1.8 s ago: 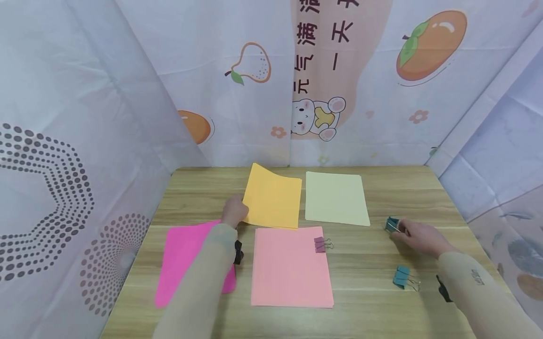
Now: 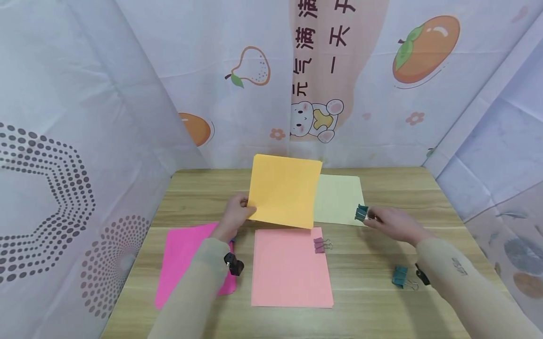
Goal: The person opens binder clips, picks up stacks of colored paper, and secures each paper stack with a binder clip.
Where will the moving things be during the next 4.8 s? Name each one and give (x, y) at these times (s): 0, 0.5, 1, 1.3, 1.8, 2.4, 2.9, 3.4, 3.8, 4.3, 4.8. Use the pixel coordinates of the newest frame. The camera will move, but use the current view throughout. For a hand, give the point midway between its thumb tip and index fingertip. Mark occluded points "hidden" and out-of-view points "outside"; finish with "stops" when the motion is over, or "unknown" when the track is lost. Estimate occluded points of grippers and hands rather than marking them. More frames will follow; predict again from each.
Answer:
orange paper stack: (284, 191) (291, 196) (296, 200) (300, 202) (301, 204) (304, 207) (306, 209) (306, 208) (301, 204) (291, 198) (280, 195)
teal binder clip: (361, 213) (350, 206) (344, 205) (343, 205) (341, 206) (340, 208) (339, 208) (338, 207) (332, 202) (321, 194) (307, 191)
left hand: (253, 208) (259, 208) (263, 211) (265, 214) (266, 215) (269, 216) (272, 217) (271, 217) (268, 216) (261, 214) (251, 211)
right hand: (368, 224) (356, 218) (349, 216) (349, 217) (350, 219) (348, 220) (347, 220) (344, 218) (344, 206) (354, 213) (376, 220)

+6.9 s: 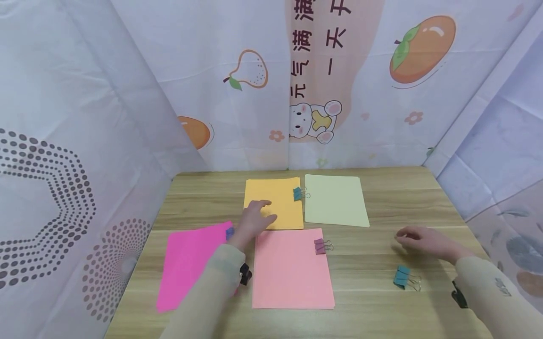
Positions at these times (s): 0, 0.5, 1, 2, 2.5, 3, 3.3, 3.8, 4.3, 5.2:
teal binder clip: (401, 276) (401, 276) (401, 276) (401, 276) (401, 276) (402, 282) (402, 282) (404, 282) (399, 268) (388, 254)
left hand: (271, 211) (280, 227) (279, 234) stops
right hand: (399, 241) (396, 246) (394, 254) (392, 268) (391, 274) (394, 274) (395, 274) (394, 274) (390, 269) (382, 254)

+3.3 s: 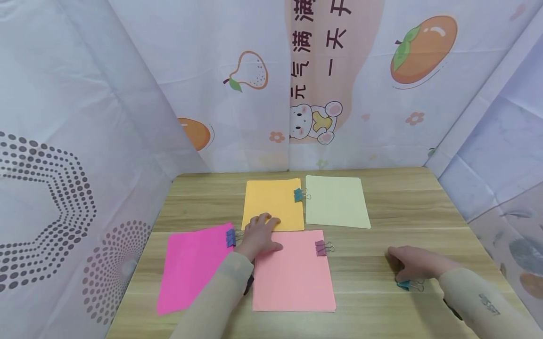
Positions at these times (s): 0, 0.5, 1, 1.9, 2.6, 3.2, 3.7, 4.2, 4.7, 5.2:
teal binder clip: (404, 284) (405, 284) (401, 269) (390, 256) (391, 257) (393, 259) (393, 260) (392, 258) (390, 257) (387, 254)
right hand: (396, 276) (396, 276) (391, 271) (384, 256) (393, 259) (397, 263) stops

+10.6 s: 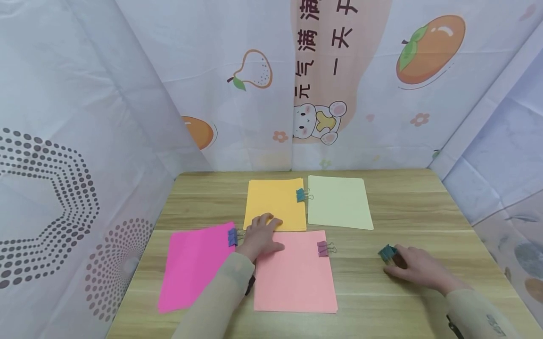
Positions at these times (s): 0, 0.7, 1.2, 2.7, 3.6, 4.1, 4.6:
left hand: (282, 236) (282, 236) (282, 236) (304, 221) (320, 215) (323, 215) (321, 208)

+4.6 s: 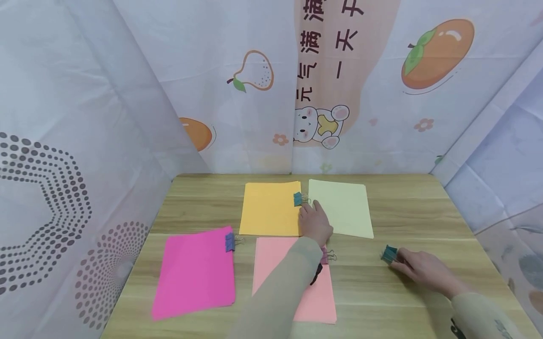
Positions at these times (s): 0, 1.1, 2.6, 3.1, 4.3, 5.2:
teal binder clip: (389, 254) (392, 257) (393, 251) (397, 247) (396, 233) (394, 228)
pale green paper stack: (340, 208) (349, 215) (350, 215) (350, 213) (351, 210) (354, 211)
left hand: (321, 214) (319, 224) (311, 213) stops
right hand: (397, 269) (400, 272) (402, 267) (405, 263) (404, 249) (403, 241)

